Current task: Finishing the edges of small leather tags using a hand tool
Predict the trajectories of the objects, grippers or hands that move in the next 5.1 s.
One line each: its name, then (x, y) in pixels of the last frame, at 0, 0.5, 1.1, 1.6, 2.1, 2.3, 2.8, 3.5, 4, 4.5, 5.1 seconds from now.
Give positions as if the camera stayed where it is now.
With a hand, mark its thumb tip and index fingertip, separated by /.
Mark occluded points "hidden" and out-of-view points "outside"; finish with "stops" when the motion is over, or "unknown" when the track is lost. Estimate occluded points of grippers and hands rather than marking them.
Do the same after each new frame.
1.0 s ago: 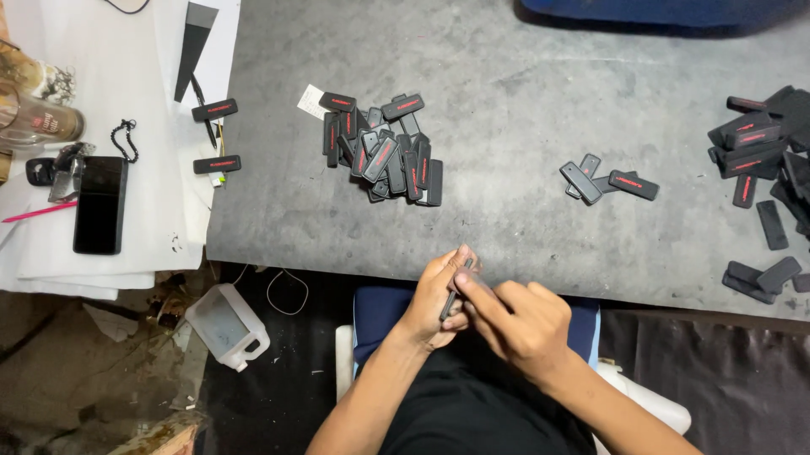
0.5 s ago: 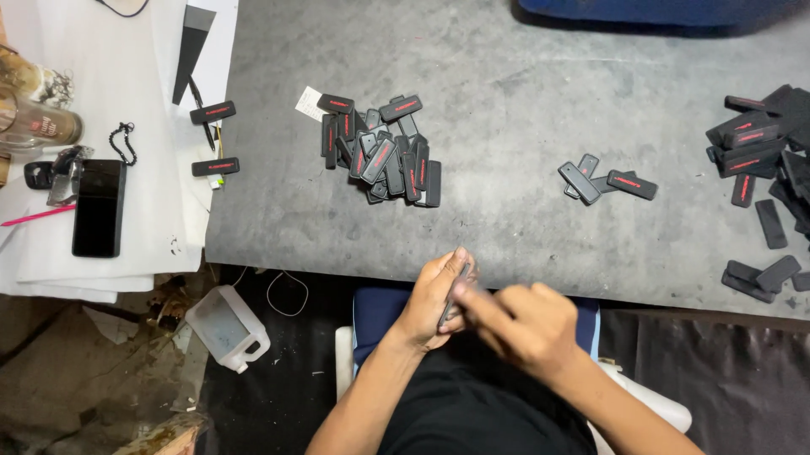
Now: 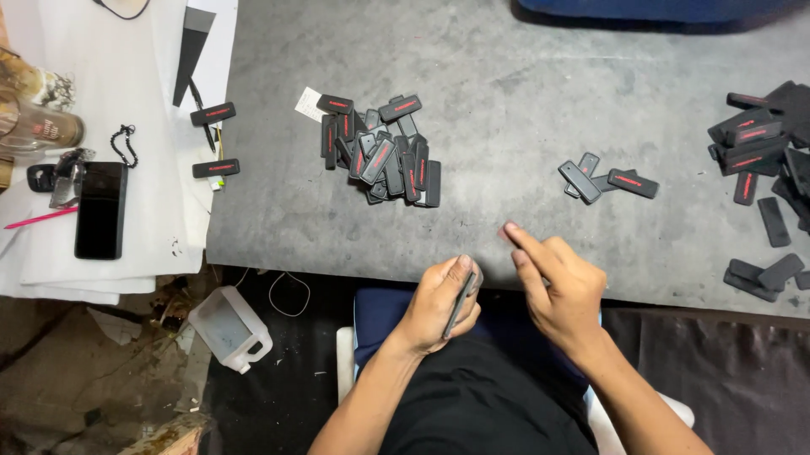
black leather tag: (458, 305) (479, 317) (476, 280) (470, 282) (469, 287) (471, 296) (466, 283) (468, 289) (467, 290) (460, 277) (463, 295)
thin brown sanding strip: (532, 259) (525, 243) (529, 270) (501, 290) (499, 292) (496, 294) (498, 293) (499, 293) (499, 293) (502, 292) (507, 290)
left hand: (467, 254)/(472, 293) (477, 269)/(478, 304) (481, 273)/(487, 277) (484, 277)/(487, 278) (490, 285)/(492, 287) (498, 292)/(496, 295) (481, 282)/(485, 284) (489, 286)/(493, 287) (490, 286)/(495, 287) (463, 269)/(471, 275) (466, 271)/(469, 294)
right hand: (521, 253)/(507, 227) (497, 257)/(524, 205) (499, 290)/(532, 234) (513, 303)/(502, 272) (514, 306)/(499, 276) (512, 305)/(495, 276) (509, 307)/(499, 277) (506, 298)/(496, 272) (509, 301)/(497, 273) (493, 322)/(479, 298) (506, 283)/(493, 256)

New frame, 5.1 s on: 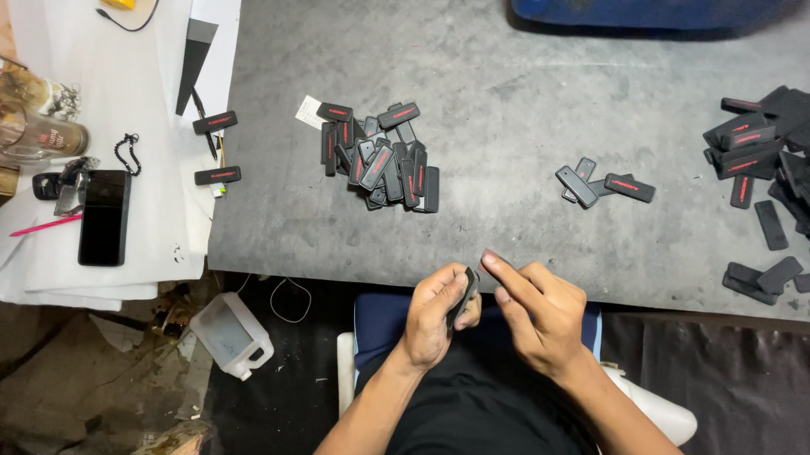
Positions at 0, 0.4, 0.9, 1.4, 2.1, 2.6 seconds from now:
black leather tag: (462, 298) (460, 304) (470, 311) (479, 303) (489, 305) (489, 282)
thin brown sanding strip: (505, 293) (507, 292) (497, 297) (517, 276) (549, 291) (553, 284)
left hand: (464, 275)/(468, 298) (466, 276)/(472, 300) (469, 295)/(476, 312) (491, 304)/(494, 308) (506, 308)/(500, 301) (472, 281)/(465, 275)
right hand: (504, 286)/(491, 260) (503, 302)/(479, 283) (513, 309)/(498, 279) (506, 293)/(504, 233) (515, 310)/(535, 251) (520, 294)/(545, 246)

